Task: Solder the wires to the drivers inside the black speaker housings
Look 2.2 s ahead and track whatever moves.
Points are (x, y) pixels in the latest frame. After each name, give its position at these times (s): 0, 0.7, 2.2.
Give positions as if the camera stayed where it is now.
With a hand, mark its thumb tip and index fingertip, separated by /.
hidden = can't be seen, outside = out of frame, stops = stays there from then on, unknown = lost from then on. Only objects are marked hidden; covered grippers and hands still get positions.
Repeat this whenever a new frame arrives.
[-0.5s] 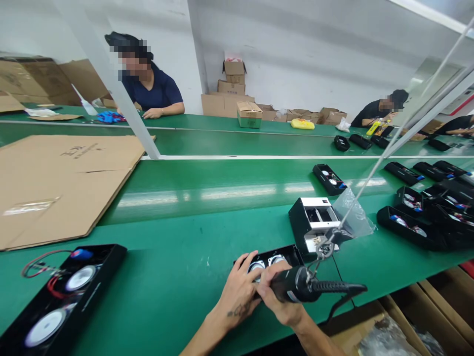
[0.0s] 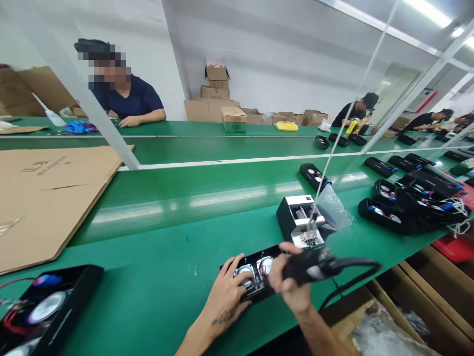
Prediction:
black corded electric screwdriver: hidden (332, 248) (318, 275)
left hand: (249, 298)/(250, 292) (261, 294)/(257, 291) (249, 283)/(249, 273)

